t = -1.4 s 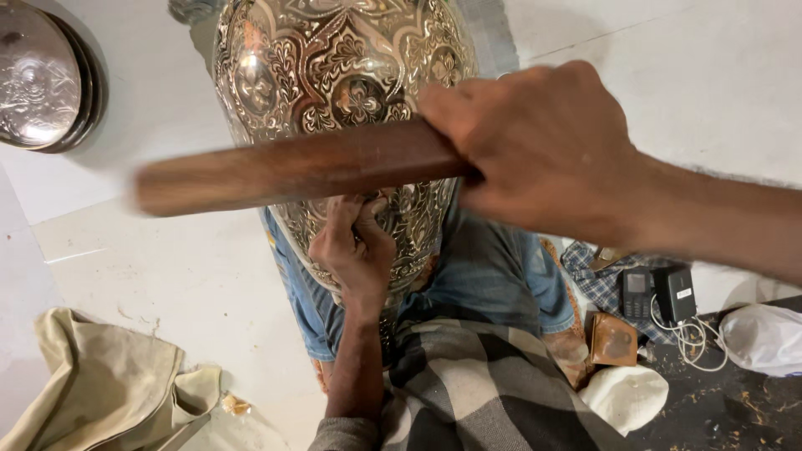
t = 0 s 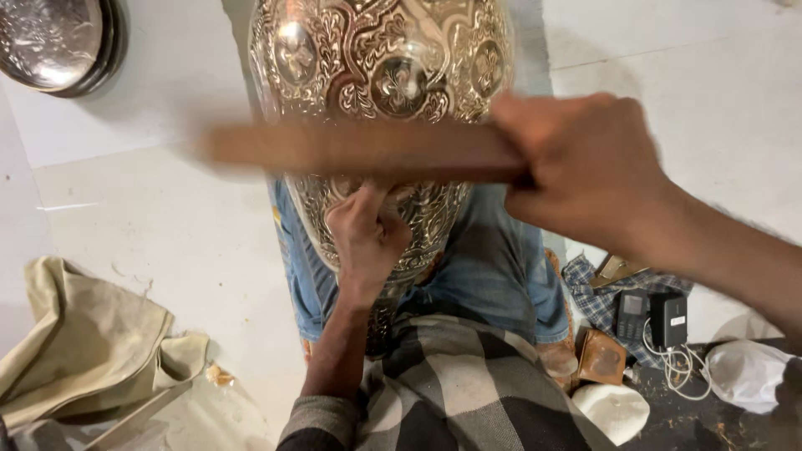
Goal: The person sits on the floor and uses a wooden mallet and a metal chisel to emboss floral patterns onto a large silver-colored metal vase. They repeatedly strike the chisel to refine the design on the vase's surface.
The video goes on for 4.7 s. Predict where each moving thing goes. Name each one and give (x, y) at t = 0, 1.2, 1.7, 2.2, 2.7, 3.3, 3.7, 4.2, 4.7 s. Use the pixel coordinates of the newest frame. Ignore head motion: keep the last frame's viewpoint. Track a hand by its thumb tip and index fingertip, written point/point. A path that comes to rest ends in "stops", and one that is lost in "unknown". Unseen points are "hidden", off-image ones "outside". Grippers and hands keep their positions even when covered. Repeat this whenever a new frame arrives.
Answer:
wooden mallet stick: (373, 150) (487, 82) (454, 113) (430, 141) (409, 129) (421, 133) (423, 132) (425, 126) (443, 106)
small dark metal chisel: hidden (421, 158) (360, 166) hidden hidden hidden hidden (416, 174) (435, 165)
left hand: (381, 208)/(391, 161) (384, 204)/(402, 152) (375, 180)/(374, 151) (386, 195)/(395, 160) (384, 204)/(398, 159) (387, 199)/(406, 159) (386, 203)/(407, 159) (387, 209)/(412, 153) (389, 215)/(416, 154)
right hand: (511, 175)/(520, 139) (533, 178)/(541, 143) (506, 194)/(511, 165) (489, 239)/(494, 207) (536, 195)/(544, 166) (541, 192)/(539, 164) (533, 188)/(534, 162) (525, 186)/(528, 160) (518, 180)/(532, 163)

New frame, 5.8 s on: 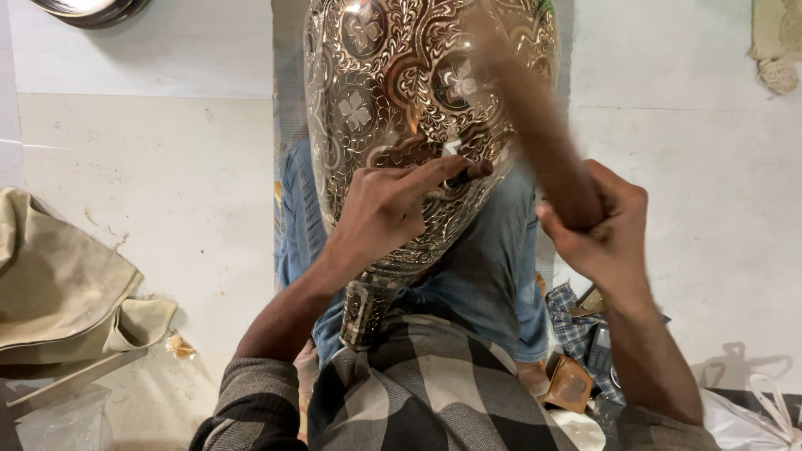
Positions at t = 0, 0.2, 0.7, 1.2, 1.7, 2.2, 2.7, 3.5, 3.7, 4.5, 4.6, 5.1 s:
wooden mallet stick: (536, 128) (510, 134) (533, 139) (655, 99) (534, 133) (630, 136) (652, 148) (689, 186) (687, 183) (680, 185) (577, 164) (580, 164)
small dark metal chisel: (465, 175) (467, 175) (474, 174) (478, 175) (484, 174) (484, 176) (481, 179) (487, 181) (491, 181) (500, 183) (501, 182) (496, 177)
left hand: (412, 201)/(461, 156) (410, 199)/(463, 157) (416, 190)/(470, 157) (420, 184)/(476, 154) (423, 179)/(482, 154) (420, 180)/(484, 157) (425, 183)/(489, 157) (432, 175)/(499, 162) (439, 172)/(502, 160) (463, 170)/(514, 164) stops
right hand: (536, 208)/(549, 197) (545, 214)/(557, 201) (534, 209)/(550, 200) (537, 208)/(555, 210) (543, 213)/(555, 212) (545, 212)/(560, 208) (550, 212)/(572, 213) (544, 218)/(559, 221) (542, 223)/(558, 224) (545, 234)/(565, 232) (542, 240)/(557, 234) (546, 243)/(558, 244)

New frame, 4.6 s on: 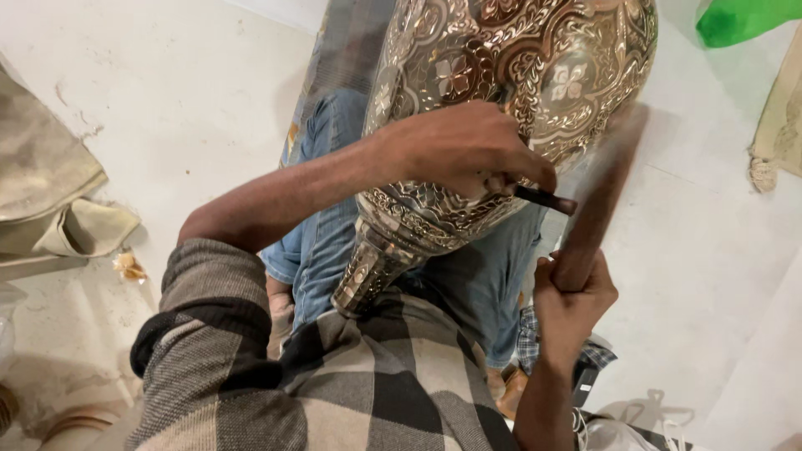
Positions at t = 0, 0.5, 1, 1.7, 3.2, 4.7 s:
wooden mallet stick: (599, 200) (602, 202) (603, 203) (638, 205) (652, 228) (616, 274)
small dark metal chisel: (536, 195) (535, 189) (537, 189) (538, 192) (538, 205) (528, 116)
left hand: (503, 172)/(555, 184) (499, 169)/(553, 180) (505, 167)/(555, 178) (500, 166)/(558, 180) (507, 172)/(557, 195) (509, 136)/(552, 97)
right hand: (544, 260)/(561, 258) (548, 263)/(559, 268) (550, 263)/(561, 264) (550, 261)/(565, 265) (543, 259)/(558, 266) (511, 285)/(517, 292)

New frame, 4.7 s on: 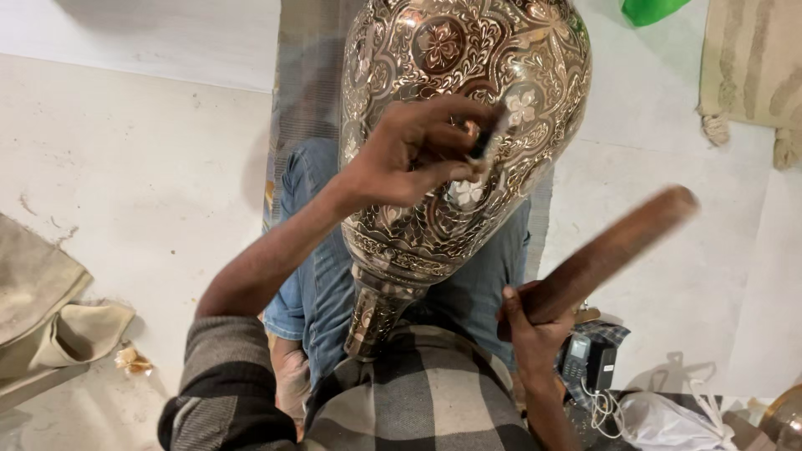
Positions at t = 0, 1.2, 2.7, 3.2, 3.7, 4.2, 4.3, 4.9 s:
wooden mallet stick: (601, 259) (607, 173) (659, 207) (686, 272) (643, 232) (682, 233) (685, 212) (670, 203)
small dark metal chisel: (485, 142) (493, 184) (505, 189) (511, 193) (512, 196) (508, 178) (509, 178) (511, 186)
left hand: (472, 161)/(502, 123) (440, 177)/(501, 169) (463, 180)/(523, 173) (477, 182)/(516, 185) (475, 181)/(517, 186) (466, 174)/(518, 163) (466, 172)/(515, 164) (471, 177)/(517, 175)
right hand: (507, 291)/(515, 296) (559, 228)/(573, 229) (538, 231)/(556, 229) (552, 234)/(576, 236) (537, 246)/(552, 243) (573, 239)/(603, 227) (563, 225)/(593, 242) (553, 229)/(577, 230)

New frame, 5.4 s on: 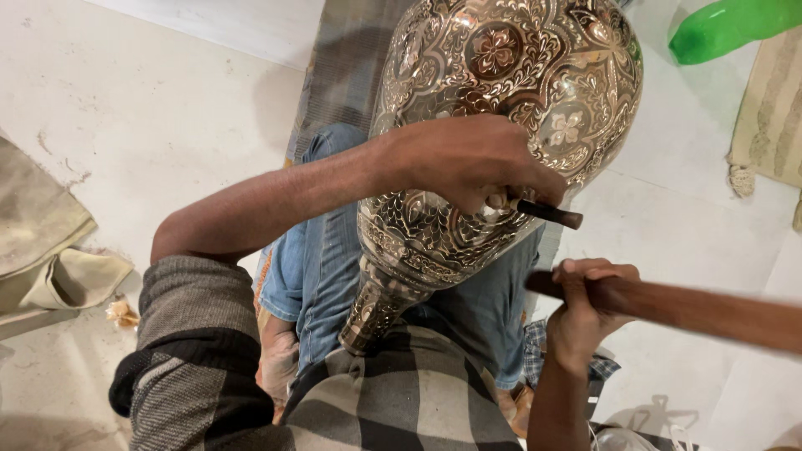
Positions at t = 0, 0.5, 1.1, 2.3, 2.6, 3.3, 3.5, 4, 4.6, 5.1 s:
wooden mallet stick: (695, 311) (689, 323) (614, 260) (608, 259) (669, 310) (636, 280) (607, 274) (609, 257) (688, 328) (680, 354)
small dark metal chisel: (540, 210) (541, 215) (544, 219) (546, 223) (546, 227) (544, 231) (544, 232) (551, 224) (550, 230) (549, 236)
left hand: (504, 193)/(548, 203) (508, 198)/(546, 208) (513, 205)/(548, 214) (518, 200)/(542, 208) (517, 197)/(534, 207) (520, 207)/(545, 220) (523, 202)/(544, 218) (514, 197)/(542, 207) (522, 201)/(546, 212) (522, 203)/(546, 220)
right hand: (565, 262)/(587, 271) (566, 272)/(585, 280) (556, 281)/(564, 292) (558, 277)/(575, 296) (569, 281)/(589, 290) (556, 280)/(578, 286) (562, 278)/(571, 285) (538, 281)/(549, 286) (566, 277)/(591, 289) (557, 279)/(579, 291)

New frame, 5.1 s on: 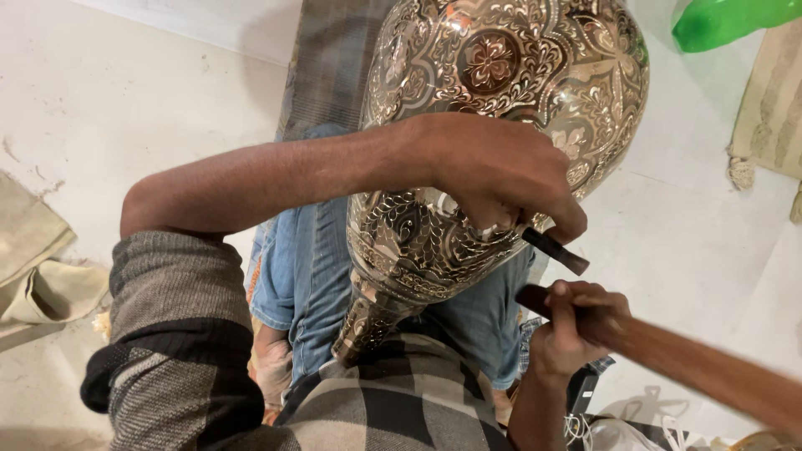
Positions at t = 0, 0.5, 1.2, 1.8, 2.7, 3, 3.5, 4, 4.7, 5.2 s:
wooden mallet stick: (677, 360) (671, 371) (629, 380) (602, 297) (510, 316) (544, 292) (577, 273) (595, 286) (608, 289) (637, 325)
small dark metal chisel: (546, 246) (544, 250) (538, 256) (535, 258) (584, 225) (553, 222) (539, 238) (540, 244) (541, 254) (544, 261)
left hand: (518, 210)/(543, 229) (523, 220)/(535, 234) (522, 222)/(535, 240) (514, 220)/(528, 243) (526, 210)/(585, 214) (512, 205)/(558, 219) (511, 205)/(537, 229) (515, 214)/(533, 236) (514, 218)/(538, 242) (518, 227)/(542, 255)
right hand: (553, 281)/(576, 293) (544, 284)/(567, 289) (551, 280)/(566, 291) (535, 281)/(564, 286) (456, 318)/(468, 311) (475, 296)/(485, 300) (534, 290)/(543, 310) (525, 278)/(533, 287) (527, 283)/(570, 292) (539, 276)/(560, 282)

